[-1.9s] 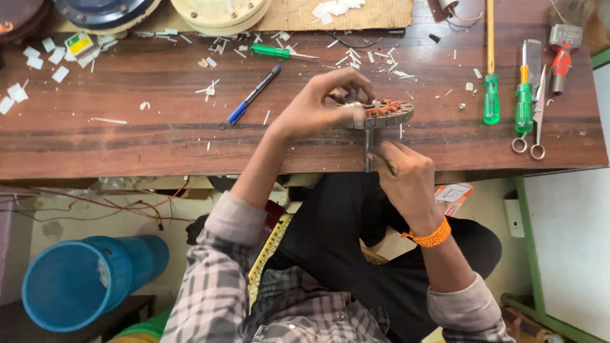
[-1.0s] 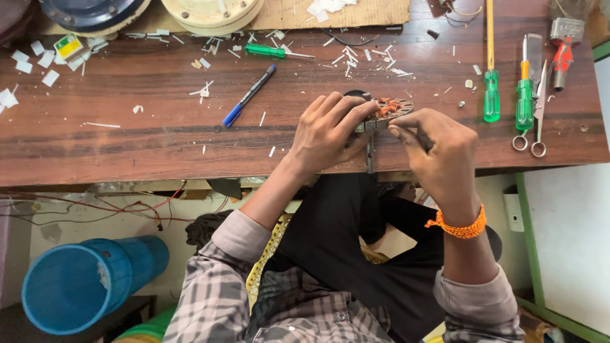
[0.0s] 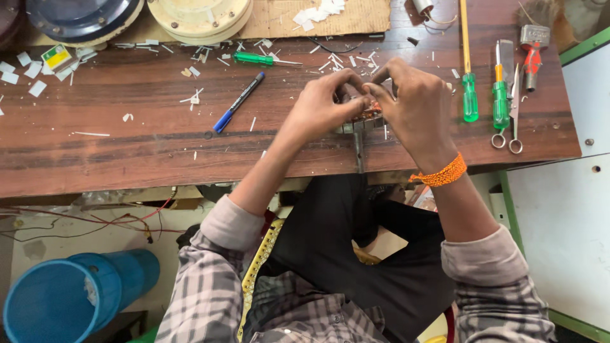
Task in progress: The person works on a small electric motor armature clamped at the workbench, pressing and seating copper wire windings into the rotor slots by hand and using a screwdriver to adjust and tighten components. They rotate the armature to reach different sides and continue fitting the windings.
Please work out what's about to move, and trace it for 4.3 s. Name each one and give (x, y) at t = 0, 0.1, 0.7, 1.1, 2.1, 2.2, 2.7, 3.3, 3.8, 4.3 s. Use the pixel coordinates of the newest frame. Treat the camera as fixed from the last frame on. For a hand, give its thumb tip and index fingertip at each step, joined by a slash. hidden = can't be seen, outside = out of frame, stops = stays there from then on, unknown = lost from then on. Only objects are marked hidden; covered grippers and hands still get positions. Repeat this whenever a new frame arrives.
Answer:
motor armature with copper windings: (360, 114) (359, 118) (360, 115) (360, 116) (352, 121) (353, 123) (344, 122) (354, 117) (359, 119) (356, 122)
small dark wire-winding tool: hidden hidden (368, 157) (388, 155) (387, 94) (383, 90) (367, 135) (360, 163) (413, 161) (400, 123)
left hand: (363, 101)/(358, 94) (362, 100)/(357, 97) (348, 108)/(355, 98) (356, 134)/(364, 104) (357, 145)/(353, 79) (356, 116)/(342, 49) (346, 114)/(357, 106) (343, 115)/(352, 103) (353, 133)/(356, 107) (353, 137)/(353, 109)
right hand: (364, 86)/(381, 82) (361, 91)/(374, 88) (353, 150)/(360, 150) (374, 144)/(380, 142) (360, 100)/(367, 90) (356, 97)/(366, 89) (346, 136)/(350, 126) (349, 157)/(353, 154) (389, 148)/(390, 141) (376, 113)/(377, 107)

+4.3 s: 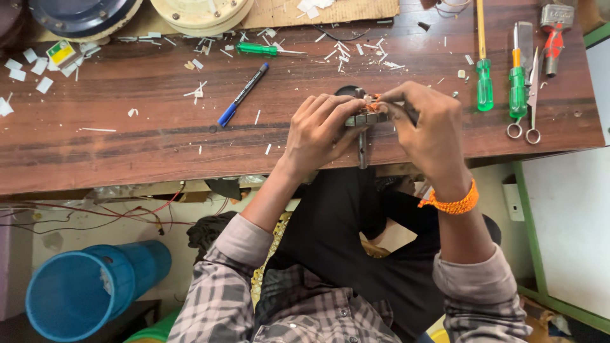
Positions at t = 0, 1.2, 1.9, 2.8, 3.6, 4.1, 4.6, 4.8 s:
small dark wire-winding tool: (410, 112) (389, 135) (382, 156) (412, 131) (408, 80) (409, 115) (410, 144) (424, 146)
left hand: (361, 128)/(361, 99) (358, 107)/(367, 97) (366, 154)/(376, 90) (363, 129)/(363, 103) (367, 95)/(372, 89) (354, 106)/(362, 98) (363, 127)/(382, 100) (365, 121)/(381, 95)
right hand: (385, 103)/(386, 96) (363, 131)/(369, 121) (371, 150)/(375, 145) (383, 120)/(389, 114) (374, 76)/(388, 71) (350, 154)/(355, 149) (386, 142)/(391, 141) (396, 140)/(403, 142)

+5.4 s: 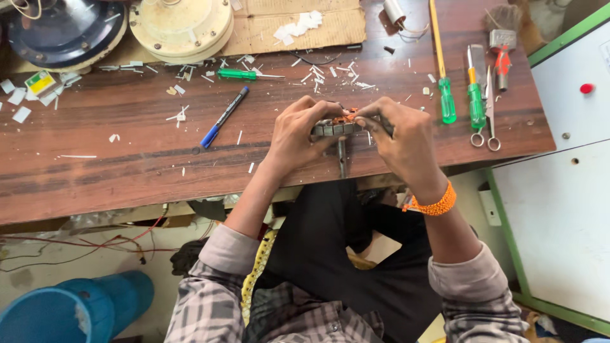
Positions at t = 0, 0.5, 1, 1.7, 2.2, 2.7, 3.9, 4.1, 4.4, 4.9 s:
small dark wire-winding tool: (386, 125) (387, 129) hidden hidden (359, 143) hidden (389, 120) (386, 105) (380, 99) (385, 116)
left hand: (342, 136)/(341, 110) (344, 136)/(337, 117) (337, 138)/(329, 118) (347, 109)/(336, 98) (328, 120)/(339, 113) (331, 118)/(341, 108) (347, 141)/(346, 114) (349, 141)/(346, 115) (350, 138)/(344, 112) (350, 114)/(354, 107)
right hand: (358, 118)/(362, 109) (363, 125)/(364, 119) (349, 106)/(351, 100) (340, 96)/(359, 87) (334, 141)/(339, 128) (333, 153)/(331, 149) (361, 110)/(363, 104) (359, 102)/(359, 97) (356, 97)/(362, 94) (354, 116)/(359, 107)

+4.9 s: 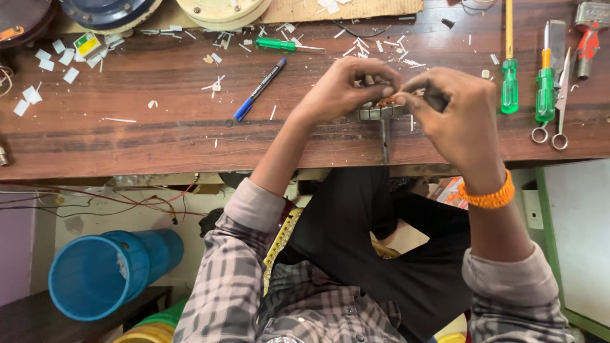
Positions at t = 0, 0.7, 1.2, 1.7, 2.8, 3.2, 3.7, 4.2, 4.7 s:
motor armature with copper windings: (383, 106) (386, 98) (390, 101) (394, 104) (391, 107) (395, 108) (396, 106) (383, 107) (394, 99)
small dark wire-winding tool: (436, 98) (398, 153) (452, 144) (456, 138) (443, 97) (429, 75) (426, 90) (422, 107) (398, 145)
left hand: (394, 94)/(399, 86) (380, 93)/(392, 70) (388, 130)/(388, 86) (388, 122)/(390, 93) (384, 126)/(389, 96) (386, 129)/(392, 99) (406, 87)/(392, 63) (383, 96)/(390, 90) (386, 93)/(392, 86)
right hand: (399, 96)/(406, 87) (384, 148)/(386, 143) (427, 135)/(426, 127) (420, 131)/(424, 127) (411, 91)/(407, 83) (398, 75)/(402, 70) (402, 64)/(412, 60) (389, 105)/(399, 98) (388, 137)/(393, 135)

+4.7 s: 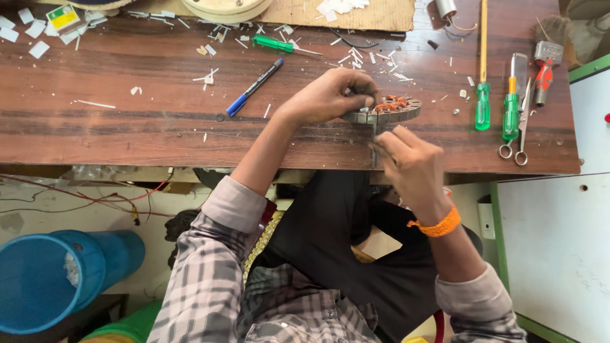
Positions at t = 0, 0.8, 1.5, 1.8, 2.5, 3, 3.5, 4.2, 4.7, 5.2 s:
small dark wire-winding tool: (383, 152) (436, 143) (418, 100) (415, 83) (398, 126) (385, 154) (371, 176) (482, 222) hidden hidden
green screwdriver with yellow collar: (511, 106) (511, 106) (511, 106) (511, 106) (511, 106) (511, 106) (511, 106) (511, 106) (508, 106) (492, 106)
left hand: (374, 103)/(379, 97) (372, 127)/(381, 98) (378, 129)/(377, 102) (387, 107)/(376, 95) (371, 106)/(377, 99) (376, 113)/(374, 97) (360, 131)/(378, 97) (327, 130)/(331, 76) (286, 113)/(292, 118) (260, 64)/(262, 50)
right hand: (374, 145)/(379, 143) (414, 131)/(418, 124) (392, 94)/(393, 89) (386, 88)/(403, 81) (376, 123)/(381, 117) (379, 148)/(381, 144) (363, 162)/(369, 170) (479, 203)/(476, 202) (487, 145)/(509, 136) (525, 166)/(522, 166)

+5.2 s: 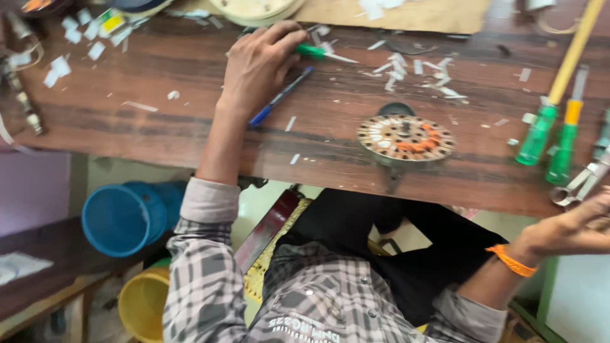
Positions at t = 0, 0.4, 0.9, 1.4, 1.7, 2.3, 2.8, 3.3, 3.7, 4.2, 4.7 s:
motor armature with copper windings: (406, 139) (406, 139) (406, 139) (416, 142) (418, 143) (418, 140) (413, 137) (413, 134) stops
small green-handled screwdriver: (315, 51) (332, 121) (395, 242) (489, 217) (468, 200) (436, 190) (445, 225) (438, 210) (442, 205) (426, 210) (424, 206)
left hand: (297, 53)/(300, 38) (302, 121)/(319, 113) (386, 246)/(412, 241) (403, 180)/(426, 143) (402, 173)/(424, 148) (401, 168)/(421, 144) (387, 161)/(408, 138) (398, 159)/(409, 130) (395, 154)/(409, 129) (401, 151)/(415, 126) (403, 150)/(413, 125)
right hand: (608, 198)/(603, 195) (497, 236)/(497, 238) (416, 235)/(421, 213) (461, 201)/(486, 202) (448, 189)/(454, 179) (430, 185)/(438, 175) (423, 207)/(441, 212) (416, 194)/(422, 188) (420, 187)/(422, 181) (412, 191)/(412, 183) (410, 180)/(416, 177)

